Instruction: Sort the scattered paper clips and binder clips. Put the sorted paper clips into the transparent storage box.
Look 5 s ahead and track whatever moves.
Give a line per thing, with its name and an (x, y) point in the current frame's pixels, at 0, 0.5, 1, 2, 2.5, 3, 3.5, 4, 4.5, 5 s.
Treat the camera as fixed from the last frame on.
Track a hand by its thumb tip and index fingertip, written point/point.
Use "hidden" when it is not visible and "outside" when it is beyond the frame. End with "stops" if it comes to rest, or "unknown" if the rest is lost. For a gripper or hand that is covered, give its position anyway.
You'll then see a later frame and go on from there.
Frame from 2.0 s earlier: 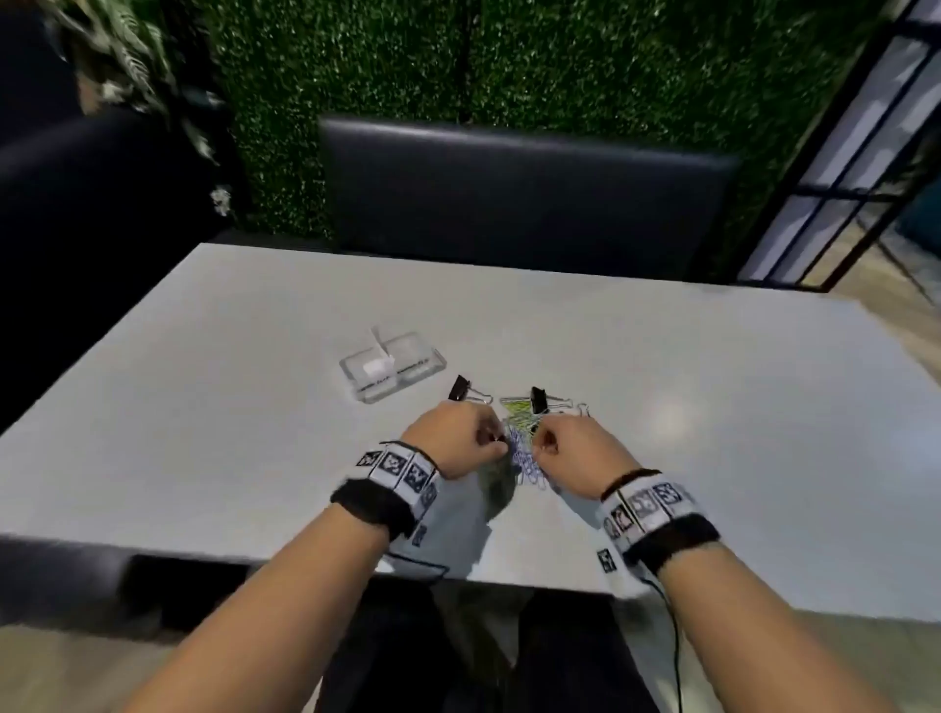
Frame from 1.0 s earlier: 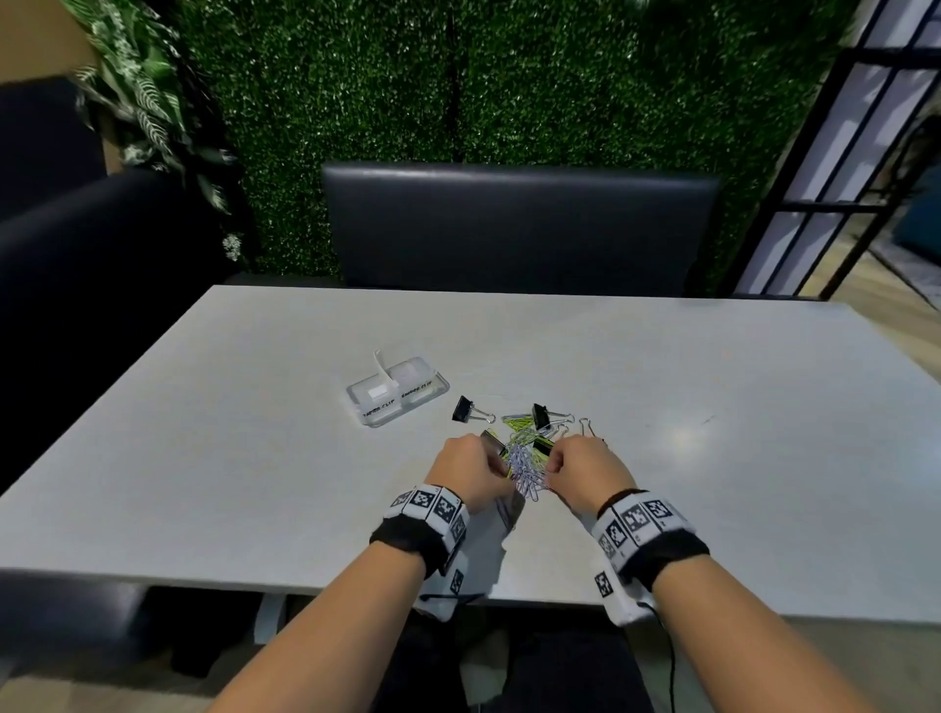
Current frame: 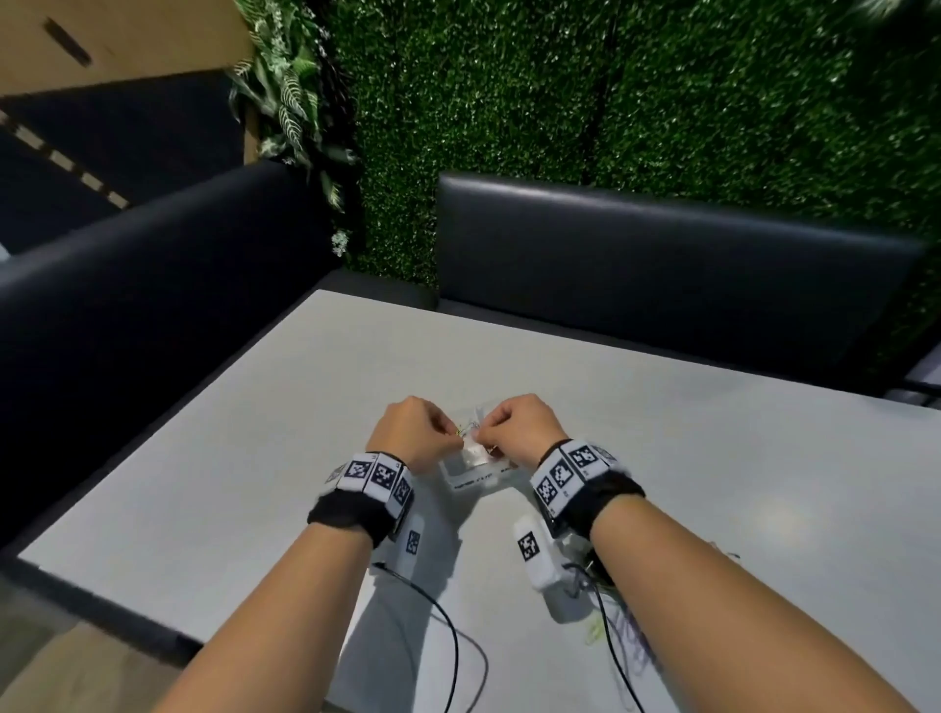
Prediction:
black binder clip: (607, 564) (607, 564) (605, 563) (585, 530) (539, 530) stops
black binder clip: (681, 588) (681, 588) (680, 578) (729, 601) stops
black binder clip: hidden hidden hidden hidden (648, 543) (807, 581) (781, 595) stops
bunch of colored paper clips: (620, 629) (620, 629) (620, 629) (620, 629) (620, 629) (620, 629) (646, 609) (662, 615) (630, 615) (630, 615)
left hand: (456, 443)/(456, 443) (583, 518)/(570, 501) (624, 599)/(621, 561) (613, 549)/(590, 530) (546, 538)/(542, 522) (620, 617)/(606, 564) (630, 629)/(630, 584) (616, 579)/(618, 579) (522, 472)/(521, 469) (454, 442)/(448, 431)
right hand: (475, 437)/(482, 440) (648, 477)/(641, 488) (678, 596)/(656, 561) (702, 569)/(683, 548) (645, 568)/(662, 566) (806, 603)/(830, 605) (647, 637)/(648, 581) (676, 586)/(678, 589) (572, 461)/(576, 460) (503, 430)/(496, 436)

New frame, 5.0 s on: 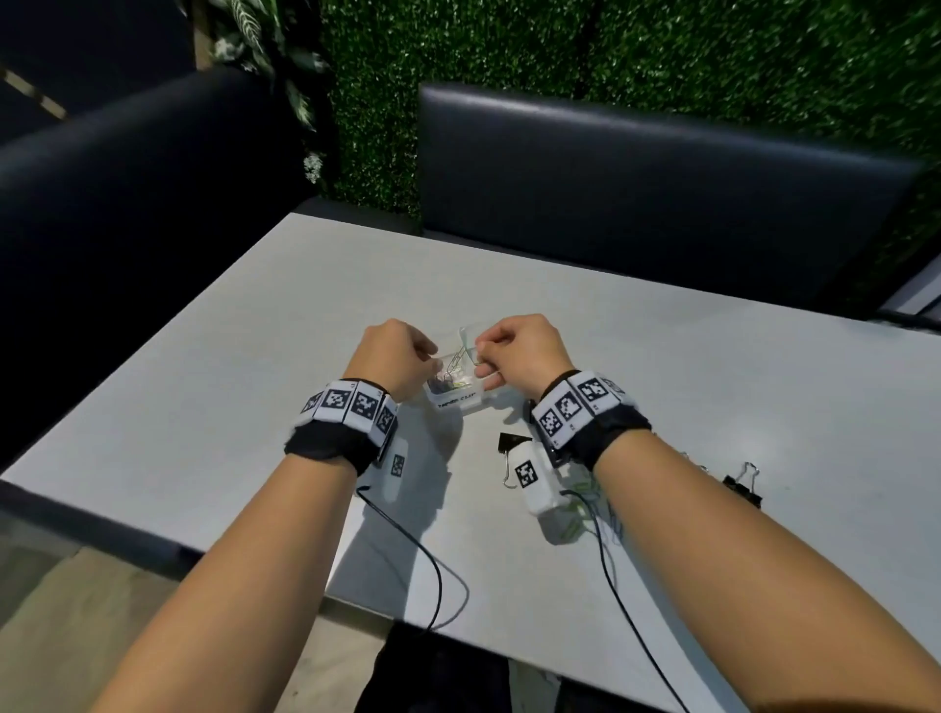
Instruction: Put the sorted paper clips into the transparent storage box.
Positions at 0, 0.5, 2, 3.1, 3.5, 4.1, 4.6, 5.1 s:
transparent storage box: (457, 381) (462, 363) (474, 371) stops
left hand: (438, 360)/(432, 351) (454, 403)/(422, 324) (579, 452)/(568, 423) (593, 557)/(598, 476) (600, 504)/(608, 490) (586, 442)/(589, 440) (450, 338)/(445, 340) (560, 398)/(577, 398)
right hand: (487, 347)/(480, 353) (488, 360)/(486, 349) (646, 408)/(633, 408) (648, 555)/(643, 504) (645, 511)/(642, 512) (637, 447)/(637, 450) (462, 333)/(461, 337) (615, 371)/(602, 372)

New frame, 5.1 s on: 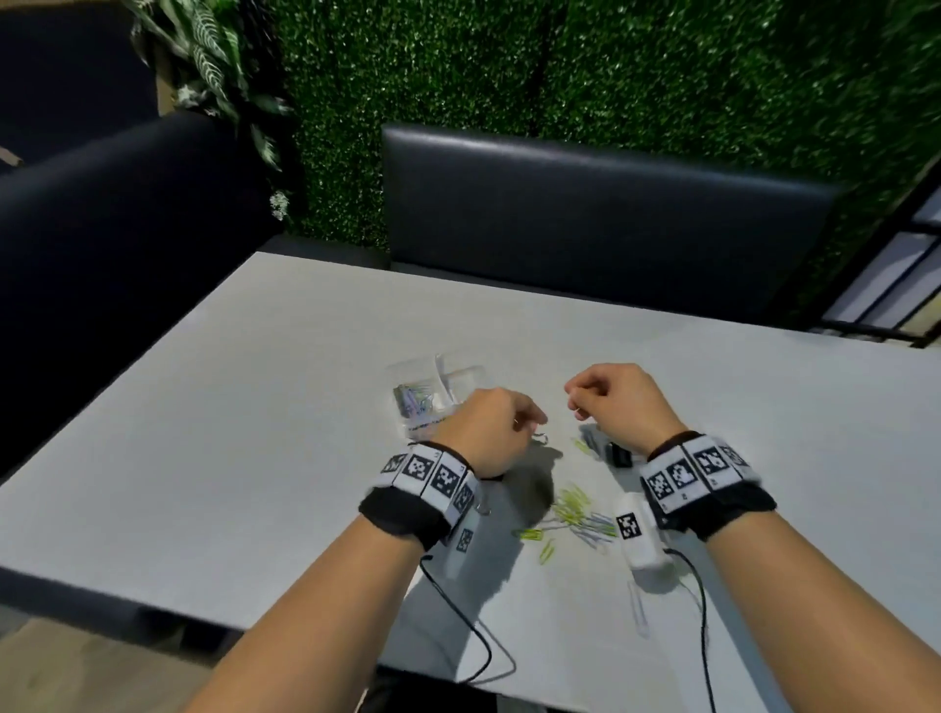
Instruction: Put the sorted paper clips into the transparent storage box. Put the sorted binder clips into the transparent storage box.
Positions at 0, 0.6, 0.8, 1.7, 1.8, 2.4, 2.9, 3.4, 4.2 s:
bunch of colored paper clips: (573, 519) (573, 519) (587, 520) (595, 508) (597, 507) (571, 513) (547, 520) (610, 524) (598, 533)
left hand: (527, 422)/(544, 421) (560, 487)/(567, 477) (568, 515)/(580, 495) (571, 494)/(569, 489) (573, 485)/(568, 481) (425, 367)/(419, 370) (483, 415)/(488, 414) (581, 518)/(590, 502) (577, 549)/(583, 491)
right hand: (578, 393)/(566, 395) (624, 476)/(583, 468) (630, 504)/(587, 502) (619, 503)/(624, 502) (619, 488)/(626, 486) (443, 376)/(450, 377) (540, 402)/(535, 411) (657, 528)/(609, 507) (626, 546)/(609, 511)

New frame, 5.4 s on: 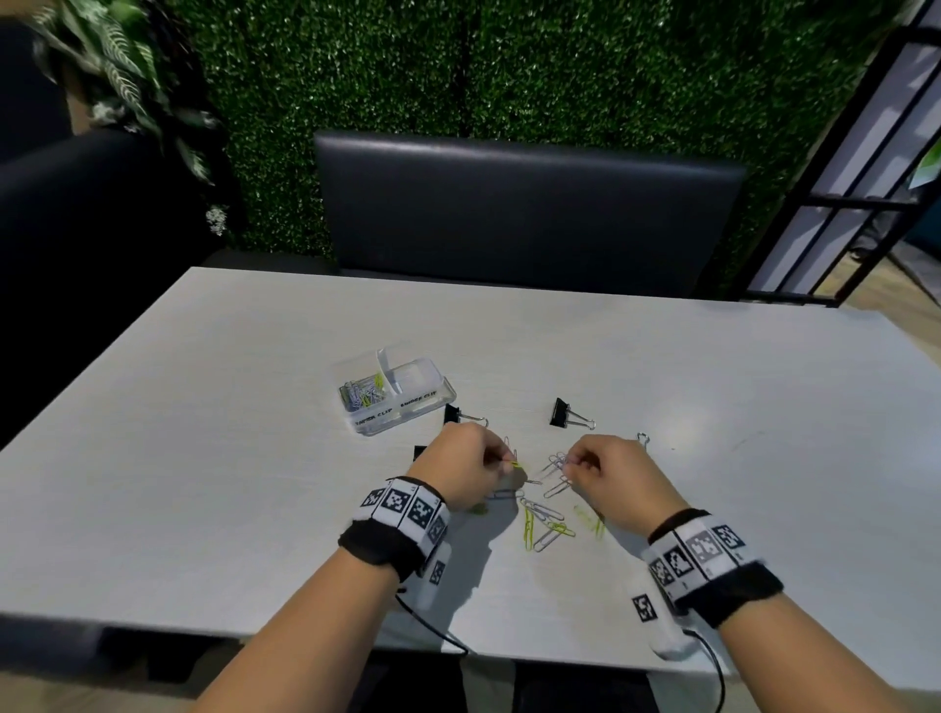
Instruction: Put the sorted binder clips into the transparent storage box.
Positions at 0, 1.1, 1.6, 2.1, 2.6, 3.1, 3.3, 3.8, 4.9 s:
bunch of colored paper clips: (544, 517) (544, 517) (531, 518) (536, 518) (535, 505) (541, 499) (541, 483) (448, 384) (366, 392)
left hand: (508, 461)/(510, 464) (439, 450)/(441, 445) (496, 518)/(499, 499) (509, 545)/(507, 478) (513, 504)/(523, 492) (509, 493)/(505, 489) (515, 475)/(514, 473) (370, 361)/(367, 362) (491, 529)/(489, 497)
right hand: (566, 467)/(568, 474) (455, 382)/(446, 388) (564, 504)/(527, 493) (570, 504)/(552, 485) (542, 514)/(545, 502) (552, 502)/(552, 507) (547, 495)/(551, 495) (451, 400)/(453, 398) (550, 490)/(505, 482)

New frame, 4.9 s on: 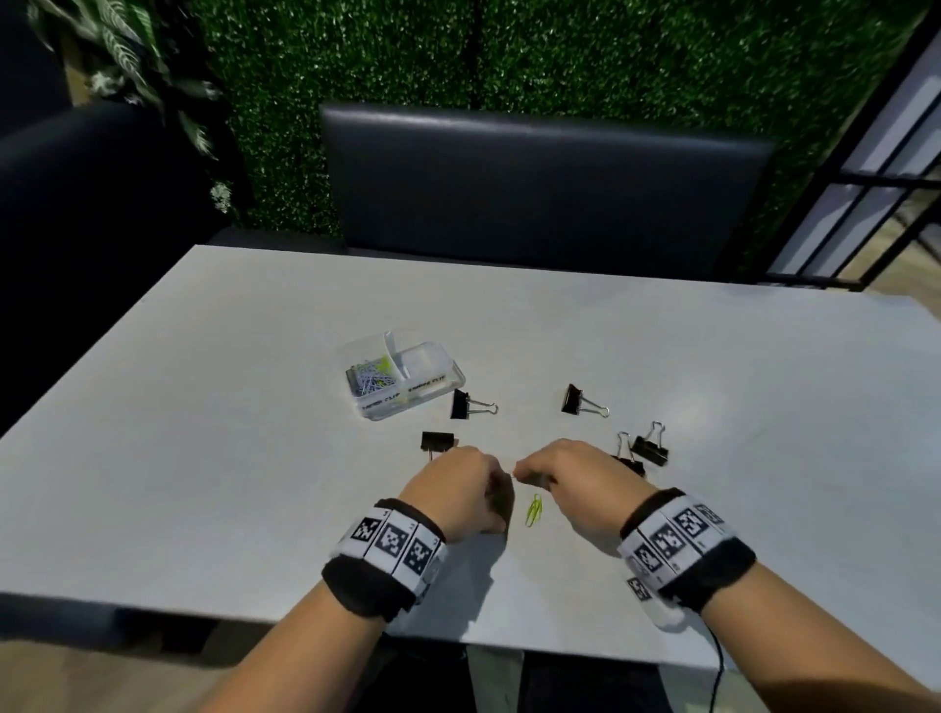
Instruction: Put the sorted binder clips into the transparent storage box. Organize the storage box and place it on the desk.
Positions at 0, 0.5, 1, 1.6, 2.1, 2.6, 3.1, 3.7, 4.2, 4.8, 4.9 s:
black binder clip: (462, 404) (462, 404) (462, 404) (462, 404) (462, 404) (462, 404) (462, 404) (460, 403) (459, 403) (470, 360) (455, 348)
black binder clip: (437, 441) (437, 441) (437, 441) (437, 441) (437, 441) (437, 441) hidden hidden (447, 439) (418, 317) (418, 333)
left hand: (501, 519)/(499, 486) (492, 509)/(495, 501) (495, 488)/(507, 480) (531, 490)/(520, 486) (550, 514)/(546, 509) (530, 468)/(528, 477) (458, 390)/(479, 418) (353, 309)/(370, 335) (461, 462)/(442, 430) (422, 328)/(417, 318) (424, 338)/(409, 322)
right hand: (562, 480)/(515, 470) (529, 521)/(518, 480) (531, 515)/(533, 513) (570, 478)/(549, 483) (585, 509)/(587, 495) (554, 519)/(559, 509) (546, 439)/(550, 439) (382, 323)/(378, 332) (457, 421)/(460, 391) (463, 371)/(470, 365) (448, 358)/(454, 343)

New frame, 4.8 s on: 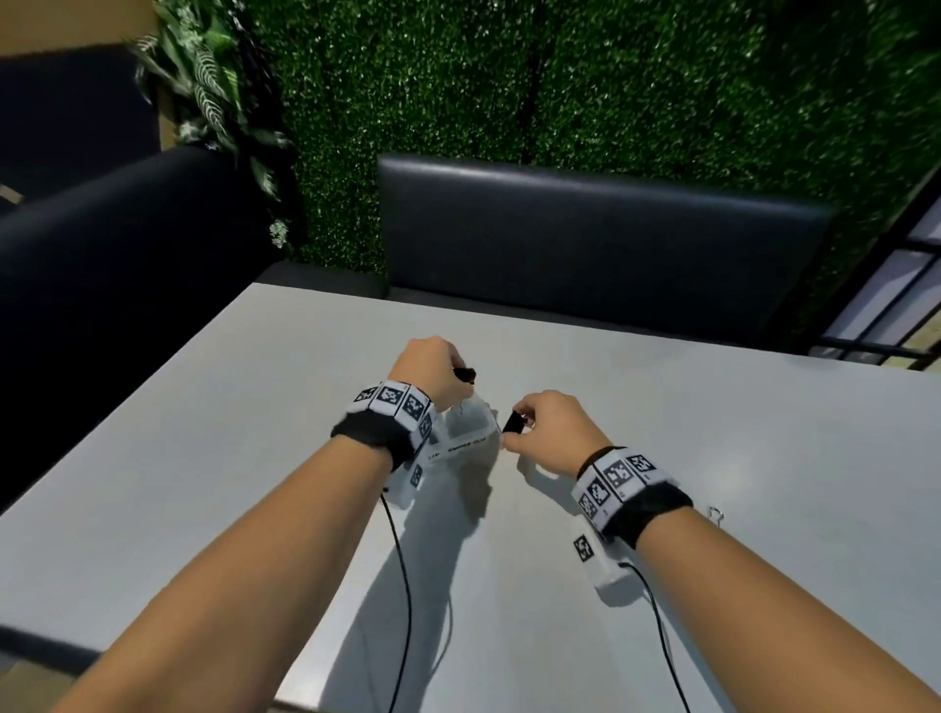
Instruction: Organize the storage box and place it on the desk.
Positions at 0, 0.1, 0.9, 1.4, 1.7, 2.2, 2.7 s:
black binder clip: (515, 423) (499, 410) (454, 421) (454, 421) (454, 421) hidden hidden
black binder clip: (465, 375) (463, 390) (450, 424) (450, 424) (450, 424) hidden hidden
black binder clip: hidden hidden (636, 474) (614, 495) (608, 493) (470, 383) hidden
black binder clip: hidden hidden (688, 560) (690, 543) (713, 535) (663, 486) (456, 395)
black binder clip: hidden hidden hidden hidden hidden (686, 475) (465, 393)
left hand: (468, 387)/(463, 376) (468, 397)/(454, 378) (634, 481)/(643, 458) (610, 498)/(620, 488) (626, 509)/(611, 495) (492, 380)/(477, 379) (417, 366)/(426, 372)
right hand: (507, 436)/(514, 429) (493, 421)/(499, 404) (666, 532)/(688, 526) (671, 539)/(682, 534) (729, 474)/(737, 504) (637, 490)/(664, 496) (434, 406)/(456, 390)

